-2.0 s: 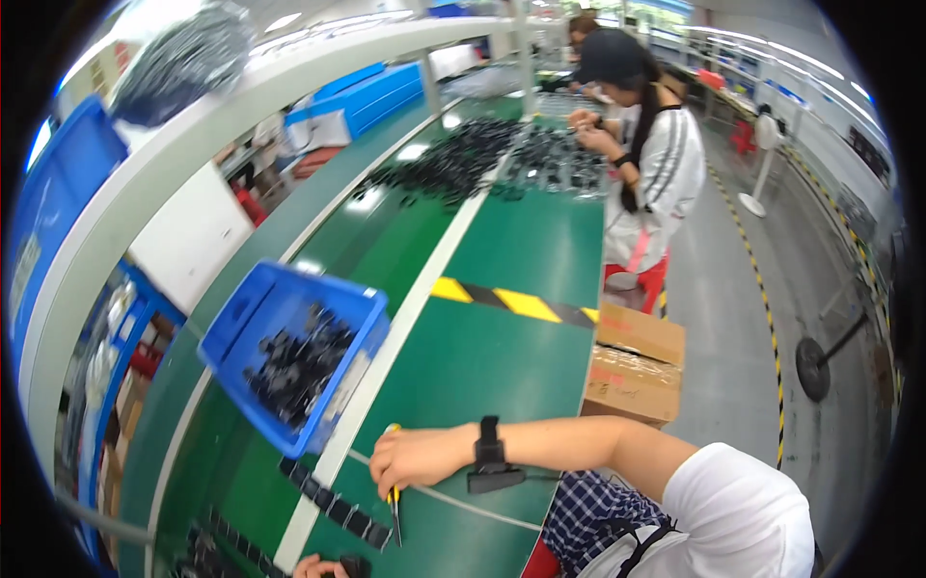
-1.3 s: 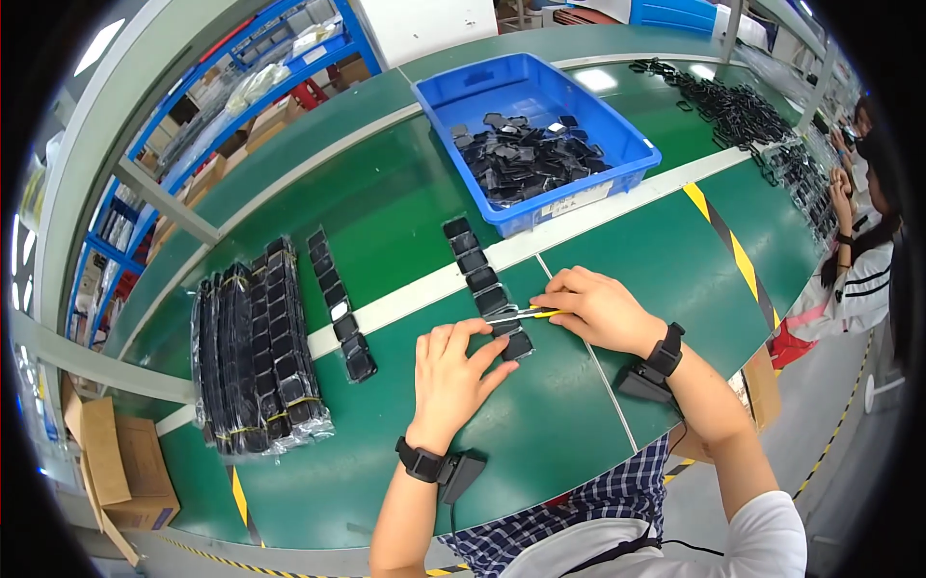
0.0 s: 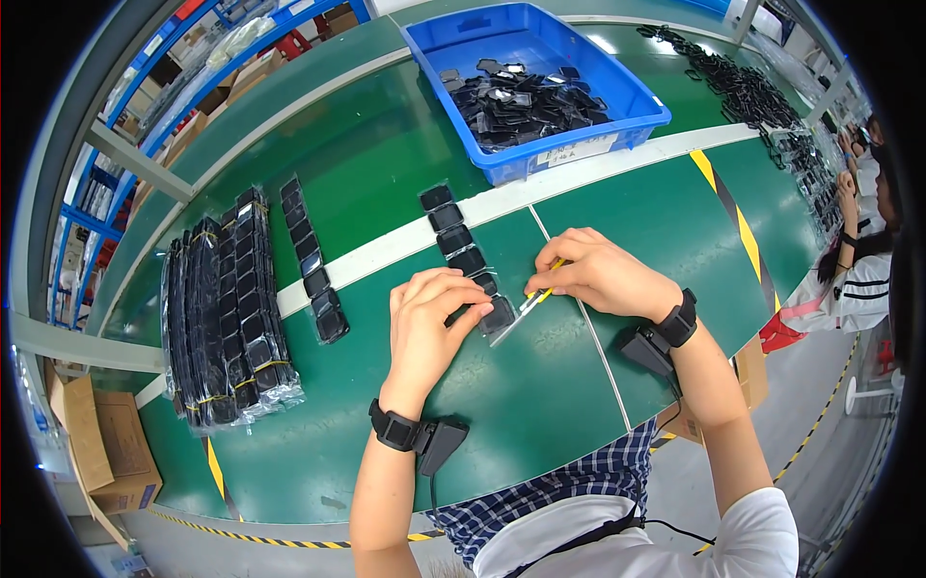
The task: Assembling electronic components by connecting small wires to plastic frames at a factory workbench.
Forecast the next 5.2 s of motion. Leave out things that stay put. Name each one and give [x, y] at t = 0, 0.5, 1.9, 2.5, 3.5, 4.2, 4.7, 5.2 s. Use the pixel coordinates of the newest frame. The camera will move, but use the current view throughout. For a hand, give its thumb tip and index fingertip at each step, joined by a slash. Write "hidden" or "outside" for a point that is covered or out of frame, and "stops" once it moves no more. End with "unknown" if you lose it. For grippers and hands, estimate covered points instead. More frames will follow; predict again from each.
yellow and black utility knife: [534, 299] [544, 263] [526, 301] [545, 304] [526, 296] [525, 303] [522, 298] [550, 283]
strip of black square parts in clear film: [464, 257] [462, 260] [468, 271] [466, 268] [465, 266] [465, 279] stops
bunch of loose black square parts: hidden [428, 325] hidden hidden [454, 327] stops
left hand: [486, 310]/[480, 301] [422, 310]/[413, 304] [481, 316]/[471, 309] [470, 310]/[463, 306] [479, 332]/[481, 320] [478, 311]/[470, 304] [476, 306]/[469, 301] [448, 292]/[442, 290]
right hand: [555, 295]/[534, 291] [567, 274]/[544, 256] [538, 306]/[517, 298] [560, 302]/[538, 298] [545, 298]/[525, 288] [540, 308]/[519, 301] [534, 300]/[514, 293] [567, 284]/[545, 277]

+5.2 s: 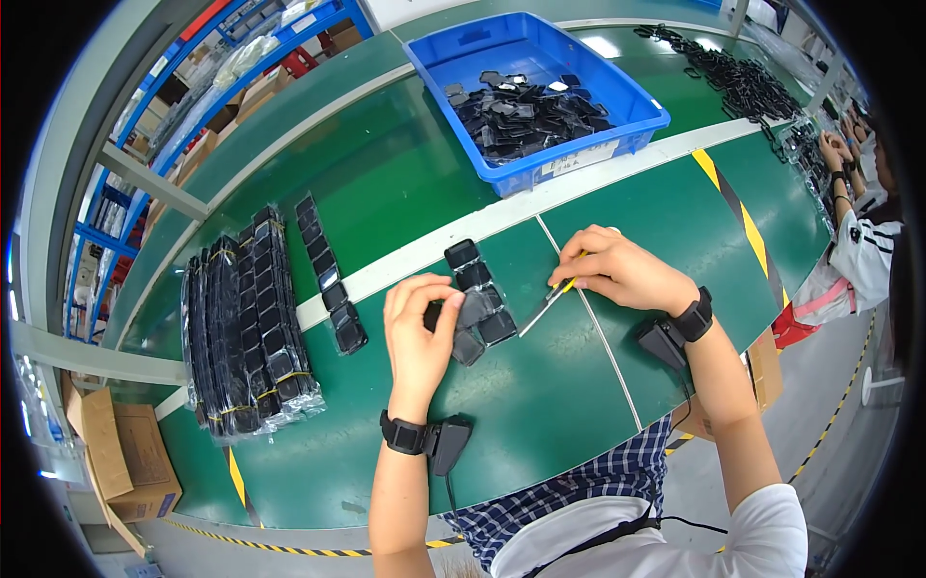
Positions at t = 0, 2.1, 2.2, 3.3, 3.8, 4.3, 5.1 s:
yellow and black utility knife: [560, 289] [549, 302] [548, 302] [550, 274] [548, 301] [538, 298] [561, 274]
strip of black square parts in clear film: [479, 292] [495, 296] [494, 296] [495, 296] [496, 300] stops
left hand: [462, 302]/[456, 300] [495, 316]/[484, 314] [496, 317]/[484, 313] [492, 332]/[482, 318] [493, 316]/[488, 309] [489, 313]/[481, 309] [467, 301]/[458, 298]
right hand: [577, 289]/[555, 283] [560, 304]/[540, 300] [561, 304]/[541, 300] [573, 280]/[552, 263] [564, 304]/[541, 294] [553, 300]/[533, 293] [578, 276]/[556, 266]

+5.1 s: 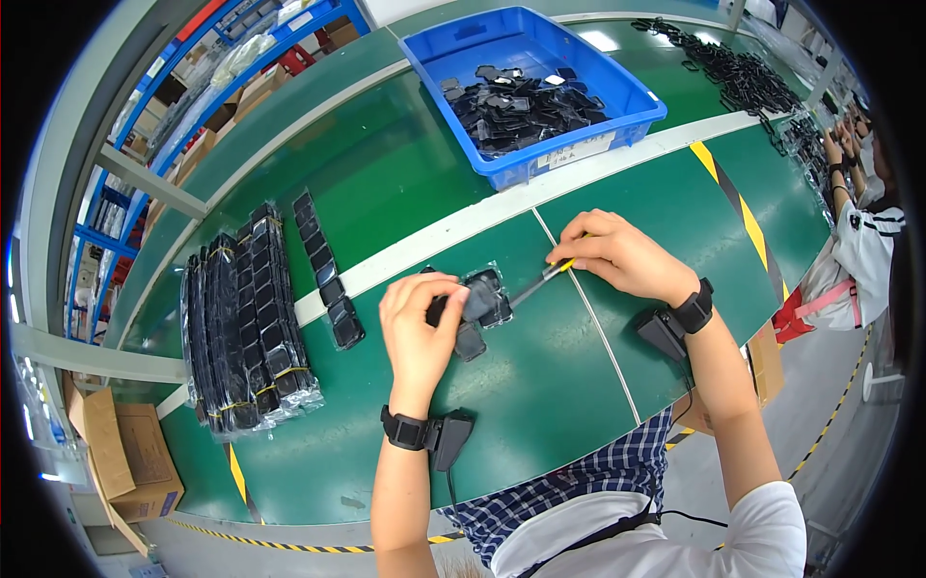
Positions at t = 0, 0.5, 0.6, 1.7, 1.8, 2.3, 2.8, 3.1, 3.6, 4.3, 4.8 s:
yellow and black utility knife: [558, 267] [547, 263] [545, 266] [540, 299] [541, 297] [583, 257] [580, 241] [583, 240] [578, 239] [572, 241] [569, 242]
strip of black square parts in clear film: [492, 299] [495, 296] [497, 297] [507, 319] [509, 318] [508, 317] [512, 315] [494, 306] hidden hidden hidden
bunch of loose black square parts: [463, 327] [463, 327] [463, 327] [463, 327] [463, 327] [456, 317] [475, 306] [481, 308] [420, 279] [469, 95] [501, 96]
left hand: [464, 294]/[456, 292] [490, 328]/[487, 311] [493, 330]/[490, 313] [497, 317]/[488, 310] [498, 317]/[489, 310] [472, 311]/[467, 296] [520, 320]/[488, 273] [500, 312]/[485, 289] [414, 259]/[403, 255] [499, 110]/[468, 101] [507, 61]/[468, 67]
right hand: [576, 269]/[553, 259] [569, 270]/[544, 252] [567, 273]/[544, 255] [552, 297]/[533, 295] [555, 295]/[536, 293] [601, 260]/[579, 252] [603, 242]/[582, 229] [602, 242]/[583, 229] [599, 243]/[582, 228] [589, 245]/[574, 233] [590, 242]/[570, 236]

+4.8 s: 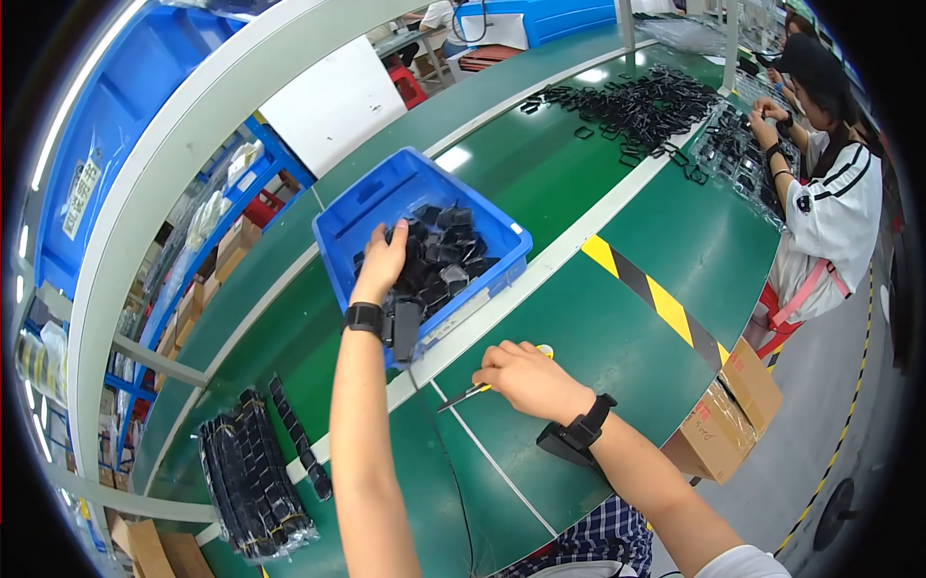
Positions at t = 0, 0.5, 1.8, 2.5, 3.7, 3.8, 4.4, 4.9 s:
yellow and black utility knife: [480, 387] [476, 394] [462, 458] [459, 458] hidden hidden [440, 439] [441, 442]
long strip of black square parts in clear film: [298, 438] [296, 427] [370, 432] [378, 435] hidden hidden [372, 390] [376, 398]
left hand: [401, 223]/[379, 229] [339, 456]/[311, 442] [430, 481]/[422, 471] [429, 477]/[424, 469] [421, 492]/[432, 478] [423, 502]/[427, 482] [426, 493]/[427, 478] [431, 511]/[435, 494]
right hand: [500, 382]/[481, 382] [495, 396]/[481, 390] [479, 457]/[456, 454] [477, 459]/[454, 455] [439, 453]/[439, 445] [436, 457]/[435, 447] [448, 446]/[435, 438] [447, 449]/[434, 441]

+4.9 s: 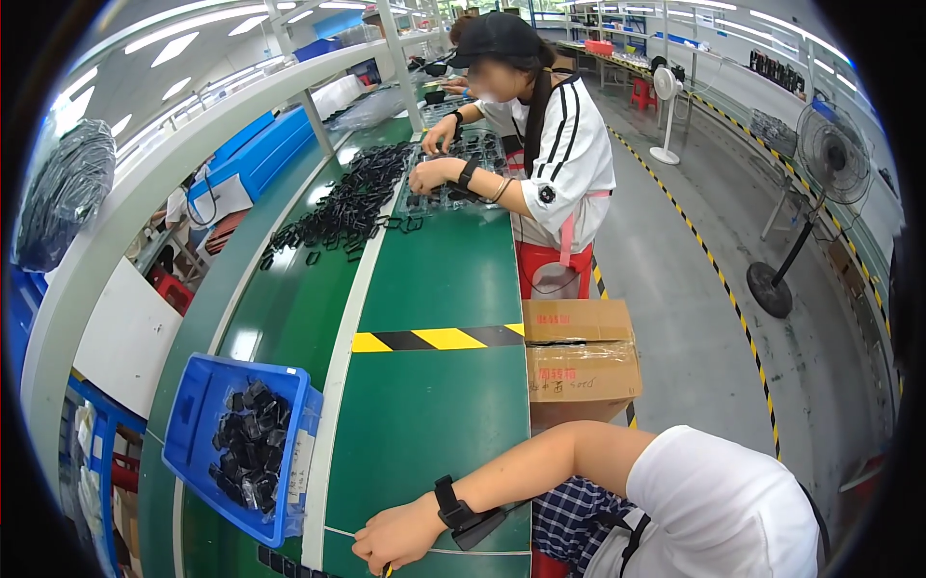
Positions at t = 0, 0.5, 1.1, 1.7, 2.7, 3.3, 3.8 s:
yellow and black utility knife: [386, 569] [385, 570] [384, 570] [383, 566] [399, 557] [391, 558] [392, 533]
long strip of black square parts in clear film: [292, 566] [305, 573] [311, 569] [330, 575] [322, 567] stops
right hand: [396, 570]/[381, 573] [399, 571]/[382, 573] [397, 570]/[383, 569] [399, 562]/[384, 565] [411, 552]/[393, 562] [399, 550]/[383, 562] [395, 520]/[383, 534]

